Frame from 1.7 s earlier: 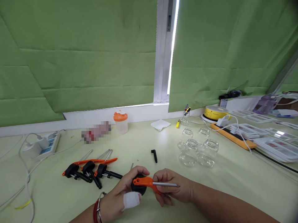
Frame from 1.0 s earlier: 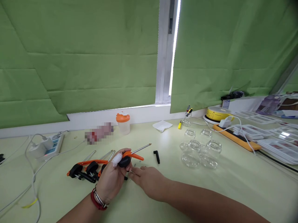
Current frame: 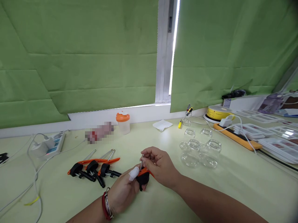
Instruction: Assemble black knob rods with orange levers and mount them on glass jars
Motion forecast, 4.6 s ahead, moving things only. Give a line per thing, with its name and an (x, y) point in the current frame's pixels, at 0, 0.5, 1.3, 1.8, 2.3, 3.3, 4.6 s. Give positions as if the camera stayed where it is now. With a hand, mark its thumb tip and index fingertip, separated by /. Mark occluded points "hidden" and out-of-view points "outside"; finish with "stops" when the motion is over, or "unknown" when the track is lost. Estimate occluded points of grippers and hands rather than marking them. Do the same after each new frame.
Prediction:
black knob with orange lever: (143, 177) (138, 173) (131, 161) (128, 159) (128, 160) (128, 162) (135, 167)
black plastic tube: (156, 155) (156, 155) (156, 155) (147, 164) (145, 165) (140, 166) (141, 185)
short metal tube: (142, 165) (139, 167) (135, 169) (135, 165) hidden hidden hidden
left hand: (140, 167)/(148, 173) (134, 160)/(144, 160) (133, 158)/(137, 160) (132, 156)/(134, 157) (136, 165)/(134, 157) (136, 166)/(134, 155) (144, 186)/(135, 150)
right hand: (143, 160)/(141, 156) (138, 184)/(132, 169) (156, 153)/(160, 153) (147, 167)/(147, 167) (147, 167)/(145, 167) (145, 170)/(136, 165) (138, 174)/(134, 177)

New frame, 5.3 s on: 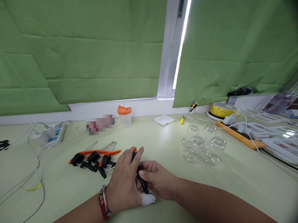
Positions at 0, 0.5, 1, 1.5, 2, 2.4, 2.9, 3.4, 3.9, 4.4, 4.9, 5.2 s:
black knob with orange lever: (136, 160) (133, 162) (137, 178) (136, 181) stops
black plastic tube: (143, 184) (136, 174) hidden hidden hidden hidden hidden hidden hidden hidden hidden hidden
tiny metal part: (141, 153) (141, 153) (141, 158) (141, 164) (142, 170) hidden hidden hidden hidden hidden hidden hidden
left hand: (150, 193)/(144, 148) (144, 181)/(136, 145) (141, 181)/(146, 162) (141, 170)/(146, 166) (141, 169)/(144, 170) (141, 171)/(142, 171) (142, 171)/(143, 170) (142, 171)/(143, 171) (142, 170)/(144, 170) stops
right hand: (139, 172)/(136, 176) (145, 152)/(143, 153) (144, 156)/(142, 159) (149, 158)/(147, 156) (144, 172)/(141, 171) (140, 175)/(138, 175) (139, 175)/(139, 175) (138, 178)/(139, 176) (139, 182)/(142, 176) (143, 179)/(143, 175) stops

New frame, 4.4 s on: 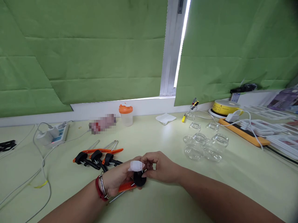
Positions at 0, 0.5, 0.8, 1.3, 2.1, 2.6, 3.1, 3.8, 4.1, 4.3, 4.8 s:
black knob with orange lever: (139, 178) (139, 178) (139, 178) (139, 178) (139, 178) (139, 179) (142, 166) (143, 151) (144, 151) (144, 151) (141, 152)
black plastic tube: hidden hidden hidden hidden hidden hidden (149, 190) (147, 154) (148, 154) (148, 154) hidden
black knob rod with orange lever: (82, 157) (82, 157) (82, 157) (82, 157) (82, 157) (82, 157) (82, 157) (82, 157) (82, 157) (82, 157) (91, 163)
black knob rod with orange lever: (97, 156) (97, 156) (97, 156) (97, 156) (97, 156) (97, 156) (97, 156) (97, 156) (97, 156) (97, 156) (100, 162)
left hand: (143, 167)/(147, 167) (143, 166)/(146, 167) (143, 166)/(146, 168) (144, 165)/(146, 168) (143, 164)/(148, 170) (143, 165)/(148, 170) (156, 217)/(144, 151) (145, 174)/(146, 149) (146, 172)/(147, 148) (146, 172)/(147, 149) (105, 150)/(104, 140)
right hand: (145, 176)/(145, 173) (145, 177)/(145, 172) (144, 177)/(146, 171) (144, 177)/(148, 172) (143, 177)/(143, 172) (142, 178)/(142, 172) (142, 172)/(143, 180) (153, 156)/(151, 155) (154, 157)/(149, 155) (156, 157)/(149, 154) (143, 164)/(140, 146)

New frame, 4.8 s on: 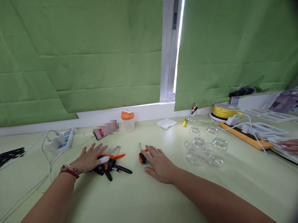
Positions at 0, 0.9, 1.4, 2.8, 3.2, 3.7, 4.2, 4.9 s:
black knob with orange lever: (142, 157) (146, 155) (148, 149) (149, 147) (149, 146) (151, 148) stops
black knob rod with orange lever: (95, 168) (108, 159) (116, 153) (118, 151) (117, 151) (118, 152) (114, 158) (107, 165)
black knob rod with orange lever: (103, 167) (129, 175) hidden hidden hidden (129, 159) stops
black knob rod with orange lever: (112, 164) (131, 163) (138, 152) (138, 148) (138, 148) (139, 150) stops
clear glass jar: (196, 152) (196, 152) (196, 152) (196, 152) (196, 152) (196, 152) (196, 149) (175, 149)
left hand: (108, 156)/(107, 145) (135, 170)/(136, 151) (142, 155)/(137, 145) (141, 151)/(136, 142) (140, 151)/(135, 141) (111, 145)/(112, 141) (115, 161)/(118, 150) (110, 170)/(113, 157)
right hand: (145, 169)/(142, 151) (141, 179)/(143, 151) (148, 159)/(145, 145) (148, 157)/(146, 142) (148, 157)/(148, 140) (159, 149)/(160, 134) (191, 142)/(203, 131) (175, 166)/(177, 145)

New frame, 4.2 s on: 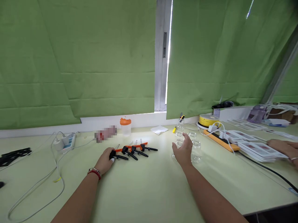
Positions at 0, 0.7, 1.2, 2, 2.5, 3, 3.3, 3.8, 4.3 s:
black knob rod with orange lever: (114, 154) (108, 159) (121, 152) (124, 154) (128, 156) (135, 161) stops
clear glass jar: (179, 149) (165, 151) (163, 151) (161, 154) (156, 158) (153, 160) stops
left hand: (113, 159)/(116, 150) (109, 165)/(112, 156) (125, 157)/(124, 149) (128, 160)/(127, 150) (131, 163)/(130, 152) (140, 168)/(138, 156) (140, 169)/(138, 157) (139, 164)/(139, 158) (140, 166)/(138, 158)
right hand: (175, 143)/(183, 133) (163, 163)/(166, 147) (167, 162)/(166, 148) (168, 159)/(162, 148) (163, 155)/(159, 150) (160, 158)/(156, 152) (159, 159)/(156, 152) (158, 161)/(155, 152) (158, 151)/(153, 154)

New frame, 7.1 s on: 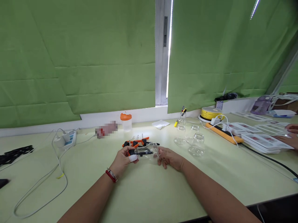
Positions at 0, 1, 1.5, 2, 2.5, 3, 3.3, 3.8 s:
left hand: (138, 156)/(136, 150) (140, 159)/(137, 151) (139, 158)/(136, 150) (141, 160)/(137, 152) stops
right hand: (159, 151)/(153, 149) (158, 152)/(155, 142) (158, 153)/(154, 143) (158, 147)/(153, 149) (158, 151)/(153, 146) (159, 156)/(155, 142) (159, 146)/(153, 150) (159, 148)/(153, 150)

